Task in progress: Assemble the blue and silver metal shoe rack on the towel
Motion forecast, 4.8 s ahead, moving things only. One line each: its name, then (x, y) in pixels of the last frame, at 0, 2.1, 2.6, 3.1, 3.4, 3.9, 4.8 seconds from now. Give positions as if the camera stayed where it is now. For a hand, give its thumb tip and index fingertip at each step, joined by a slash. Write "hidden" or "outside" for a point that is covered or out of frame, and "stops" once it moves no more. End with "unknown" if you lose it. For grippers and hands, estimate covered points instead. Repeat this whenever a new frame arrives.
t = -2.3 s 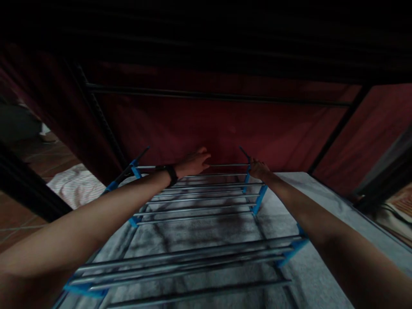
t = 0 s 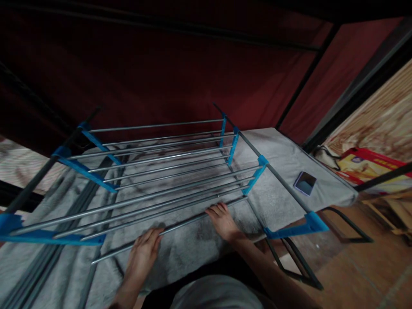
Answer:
silver metal rod: (179, 225) (192, 226) (182, 226) (184, 226) (180, 226) (186, 223) (182, 218)
left hand: (161, 236)/(165, 231) (90, 257)/(84, 257) (102, 249)/(100, 250) (100, 250)/(87, 246) (177, 238)/(180, 226) (182, 228)/(188, 223) (184, 222)/(190, 216)

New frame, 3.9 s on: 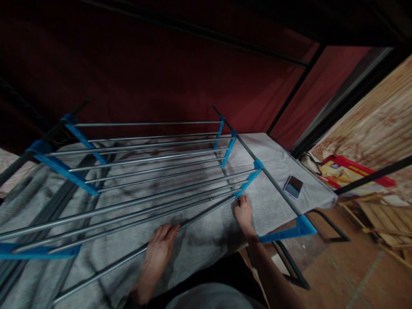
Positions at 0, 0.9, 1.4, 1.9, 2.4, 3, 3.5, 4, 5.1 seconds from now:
silver metal rod: (178, 228) (174, 223) (177, 219) (176, 222) (178, 220) (181, 220) (180, 219) (177, 222) (181, 223)
left hand: (174, 234)/(180, 228) (176, 227)/(182, 221) (177, 226)/(183, 218) (178, 226)/(183, 219) (179, 227)/(184, 219) (70, 269)/(67, 261) (71, 261)/(73, 256) (74, 258)/(77, 253) (80, 266)/(65, 253)
right hand: (239, 205)/(235, 198) (239, 203)/(235, 199) (237, 205)/(236, 205) (238, 205)/(242, 197) (206, 218)/(200, 210) (204, 216)/(198, 211) (196, 222)/(186, 216) (129, 248)/(114, 244) (93, 258)/(91, 262)

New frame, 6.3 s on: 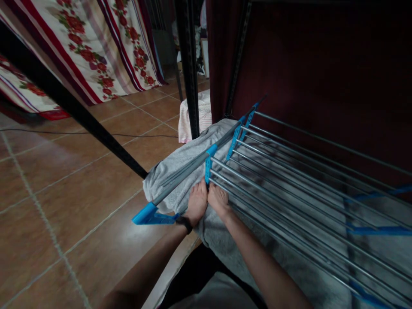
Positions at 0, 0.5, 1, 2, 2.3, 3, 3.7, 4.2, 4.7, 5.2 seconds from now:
silver metal rod: (267, 231) (263, 226) (263, 228) (263, 226) (263, 226) (266, 226) (265, 221) (265, 220) (269, 226) (266, 224)
left hand: (205, 191)/(206, 179) (204, 190)/(205, 180) (203, 188)/(205, 180) (203, 188)/(205, 183) (203, 188)/(206, 183) (204, 187)/(205, 184) (209, 183)/(204, 182) stops
right hand: (211, 188)/(210, 187) (206, 186)/(208, 187) (205, 186)/(206, 187) (208, 187)/(208, 187) (207, 187)/(208, 187) (207, 186)/(208, 185) (240, 210)/(237, 202) (241, 209)/(238, 203) (238, 211)/(233, 202) (235, 194)/(229, 190)

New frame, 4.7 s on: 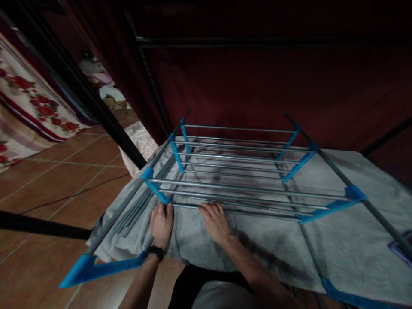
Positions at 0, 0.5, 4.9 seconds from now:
silver metal rod: (233, 212) (232, 212) (247, 208)
left hand: (170, 205)/(168, 204) (169, 205)/(168, 203) (261, 210)/(269, 209)
right hand: (205, 215)/(199, 210) (198, 202)/(193, 201) unknown

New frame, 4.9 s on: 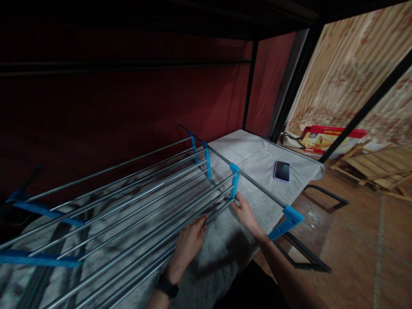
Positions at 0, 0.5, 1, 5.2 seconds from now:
silver metal rod: (190, 236) (192, 238) (192, 238) (170, 259)
blue and silver shoe rack: hidden (167, 205) (167, 206) (151, 219)

